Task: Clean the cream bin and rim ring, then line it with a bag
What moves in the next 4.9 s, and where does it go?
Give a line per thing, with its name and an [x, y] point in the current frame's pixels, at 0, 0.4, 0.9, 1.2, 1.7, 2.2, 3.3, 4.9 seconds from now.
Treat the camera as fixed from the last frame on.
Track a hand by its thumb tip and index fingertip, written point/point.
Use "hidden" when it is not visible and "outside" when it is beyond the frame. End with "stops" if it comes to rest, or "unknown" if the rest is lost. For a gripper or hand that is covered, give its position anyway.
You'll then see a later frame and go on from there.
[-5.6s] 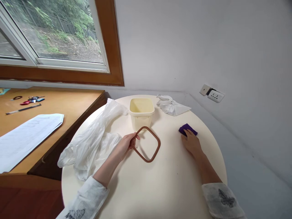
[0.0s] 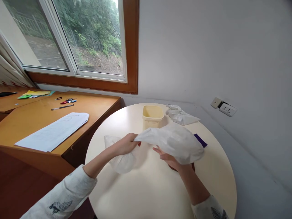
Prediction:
large white plastic bag: [157, 140] [159, 144] [166, 137] [169, 132] [182, 106] [191, 103] [161, 106] [153, 130]
left hand: [140, 142]/[139, 147] [141, 151]/[140, 154] [130, 143]/[132, 144] [127, 135]/[127, 134] [141, 116]/[137, 111] [146, 120]/[147, 112] [153, 112]/[153, 105] unknown

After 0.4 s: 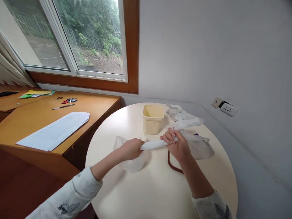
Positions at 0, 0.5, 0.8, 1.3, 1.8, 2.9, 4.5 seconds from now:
large white plastic bag: [160, 144] [167, 137] [170, 132] [183, 106] [192, 103] [162, 105] [154, 130]
left hand: [141, 151]/[141, 154] [130, 143]/[133, 143] [128, 134]/[127, 134] [141, 116]/[138, 110] [147, 120]/[148, 112] [153, 112]/[154, 105] unknown
right hand: [171, 129]/[175, 138] [193, 128]/[193, 132] [197, 126]/[197, 128] [208, 106]/[209, 105] [215, 103]/[216, 102] [156, 111]/[156, 108] [178, 128]/[179, 124]

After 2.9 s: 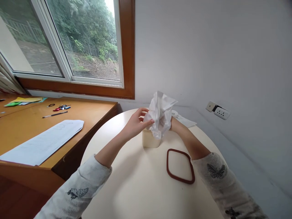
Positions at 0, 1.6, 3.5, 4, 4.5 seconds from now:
large white plastic bag: [160, 114] [152, 137] hidden [154, 136] [152, 143]
right hand: [154, 119]/[154, 116] [176, 135]/[177, 130] unknown

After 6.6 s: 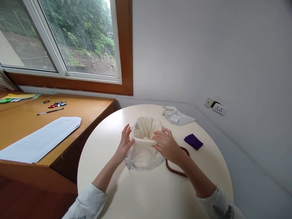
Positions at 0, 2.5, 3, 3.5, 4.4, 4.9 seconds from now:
large white plastic bag: [146, 145] [145, 161] [147, 160] [147, 158] [148, 155] [148, 154]
cream plastic bin: [147, 137] [149, 147] [148, 148] [150, 147] stops
right hand: [154, 144]/[152, 144] [144, 152]/[143, 148] [145, 159]/[145, 152] [143, 154]/[141, 138] [142, 140]/[140, 139] [142, 154]/[138, 138]

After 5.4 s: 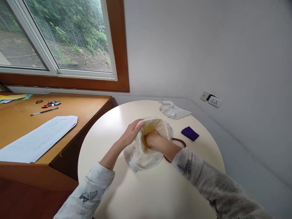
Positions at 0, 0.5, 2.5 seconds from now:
large white plastic bag: [147, 146] [147, 147] [150, 139]
cream plastic bin: [149, 139] [148, 138] [152, 130]
left hand: [142, 122]/[148, 120] [143, 121]/[148, 123] [146, 143]/[144, 140]

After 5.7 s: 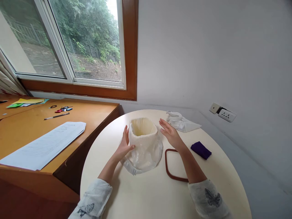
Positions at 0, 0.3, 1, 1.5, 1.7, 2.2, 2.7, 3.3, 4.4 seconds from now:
brown square rim ring: [178, 165] [178, 165] [178, 165] [178, 165] [178, 165] [178, 165] [178, 165] [178, 165] [181, 154]
right hand: [161, 130]/[160, 119] [155, 127]/[153, 120] [154, 129]/[153, 122] [134, 139]/[132, 136] [135, 140]/[133, 137] [136, 141]/[134, 140] [137, 143]/[136, 138] [142, 144]/[159, 127] [183, 164]/[181, 164]

